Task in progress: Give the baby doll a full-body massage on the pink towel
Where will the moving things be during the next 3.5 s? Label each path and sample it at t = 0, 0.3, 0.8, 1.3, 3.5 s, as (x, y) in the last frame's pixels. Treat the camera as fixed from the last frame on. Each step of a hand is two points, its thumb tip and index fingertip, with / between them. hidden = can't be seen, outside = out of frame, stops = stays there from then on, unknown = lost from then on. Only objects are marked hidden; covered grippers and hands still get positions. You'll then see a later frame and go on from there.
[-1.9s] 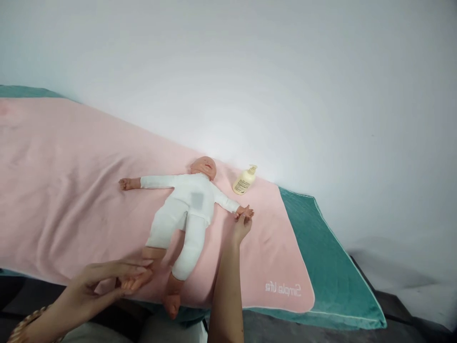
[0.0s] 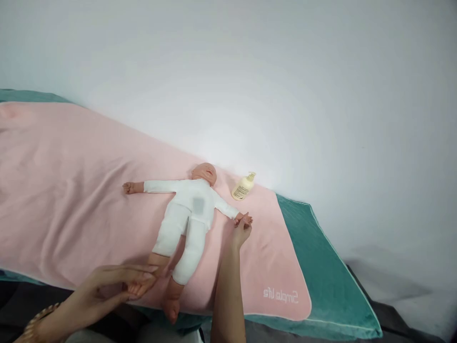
left hand: (134, 290)/(150, 276) (134, 306)/(150, 293) (137, 272)/(149, 259) (170, 209)/(172, 199) (137, 174)/(144, 181)
right hand: (247, 213)/(243, 216) (248, 213)/(240, 218) (233, 213)/(236, 207) (206, 214)/(200, 205) (173, 316)/(178, 298)

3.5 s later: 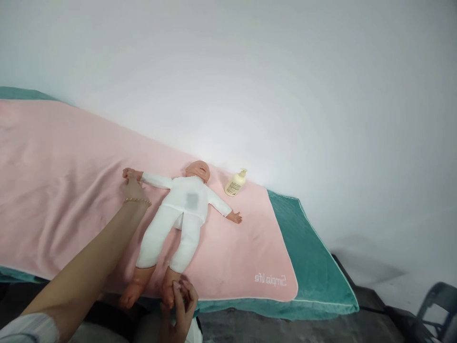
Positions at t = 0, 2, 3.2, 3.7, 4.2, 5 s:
left hand: (131, 172)/(138, 179) (132, 171)/(138, 172) (181, 200)/(183, 190) unknown
right hand: (170, 303)/(175, 286) (178, 296)/(181, 279) (207, 216)/(209, 203) (189, 277)/(193, 257) (178, 293)/(179, 277) (207, 214)/(210, 200)

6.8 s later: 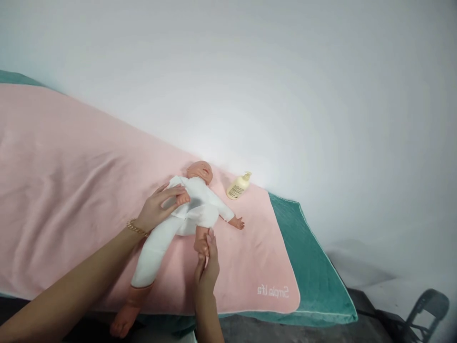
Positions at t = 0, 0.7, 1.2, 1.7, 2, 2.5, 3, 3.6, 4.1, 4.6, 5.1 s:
left hand: (180, 201)/(183, 192) (177, 195)/(177, 185) (134, 176)/(139, 181) (130, 175)/(151, 176) (166, 184)/(166, 175) (183, 209)/(188, 202) (141, 176)/(138, 171) (129, 178)/(131, 177) (171, 194)/(169, 185) (180, 208)/(187, 203) (142, 178)/(133, 173)
right hand: (202, 252)/(205, 234) (209, 238)/(213, 220) (184, 307)/(188, 285) (196, 296)/(198, 276) (210, 253)/(211, 236) (208, 225)/(210, 208) (205, 275)/(210, 252) (178, 306)/(182, 288) (206, 259)/(207, 242) (208, 234)/(208, 218) (196, 288)/(201, 265)

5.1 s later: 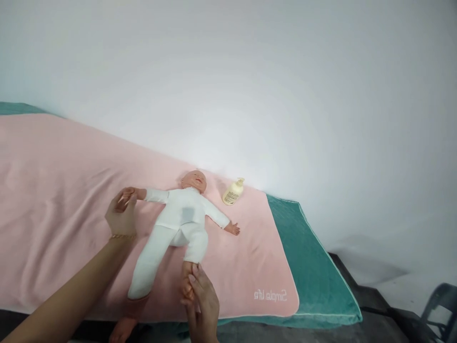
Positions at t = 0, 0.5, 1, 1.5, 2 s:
left hand: (135, 194)/(128, 189) (129, 196)/(122, 203) (128, 201)/(124, 200) (178, 226)/(184, 218) (138, 203)/(139, 196)
right hand: (186, 297)/(190, 275) (172, 324)/(174, 302) (184, 306)/(185, 285) (196, 247)/(195, 229) (176, 308)/(175, 291)

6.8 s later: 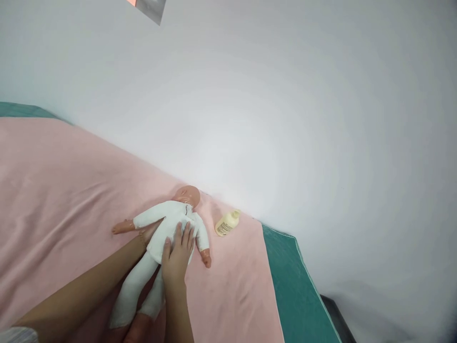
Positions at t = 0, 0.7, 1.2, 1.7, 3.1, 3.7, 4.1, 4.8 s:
right hand: (169, 239)/(180, 222) (164, 279)/(189, 259) (184, 263)/(179, 255) (181, 254)/(172, 254) (186, 238)/(178, 241) (185, 224)/(180, 226) (184, 225)/(181, 221) (181, 224)/(180, 218)

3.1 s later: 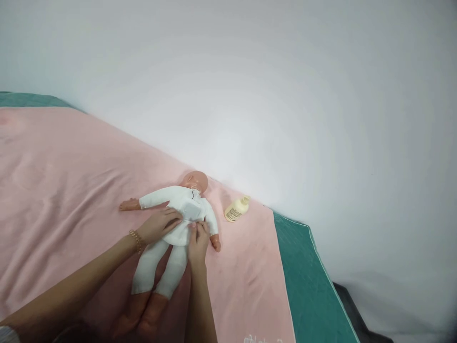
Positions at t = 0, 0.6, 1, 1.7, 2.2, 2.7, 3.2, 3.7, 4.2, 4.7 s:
left hand: (181, 219)/(183, 220) (187, 208)/(188, 210) (191, 209)/(191, 206) (188, 207)/(190, 204) (186, 208)/(190, 200) (184, 209)/(188, 201) (172, 236)/(175, 238) (174, 233)/(178, 232) (176, 231)/(180, 228) (177, 229)/(181, 225)
right hand: (195, 222)/(188, 224) (194, 209)/(190, 210) (193, 210)/(190, 205) (190, 208)/(189, 203) (191, 209)/(192, 199) (195, 212)/(195, 203) (187, 240)/(178, 238) (189, 235)/(180, 236) (190, 230)/(182, 230) (188, 228)/(181, 227)

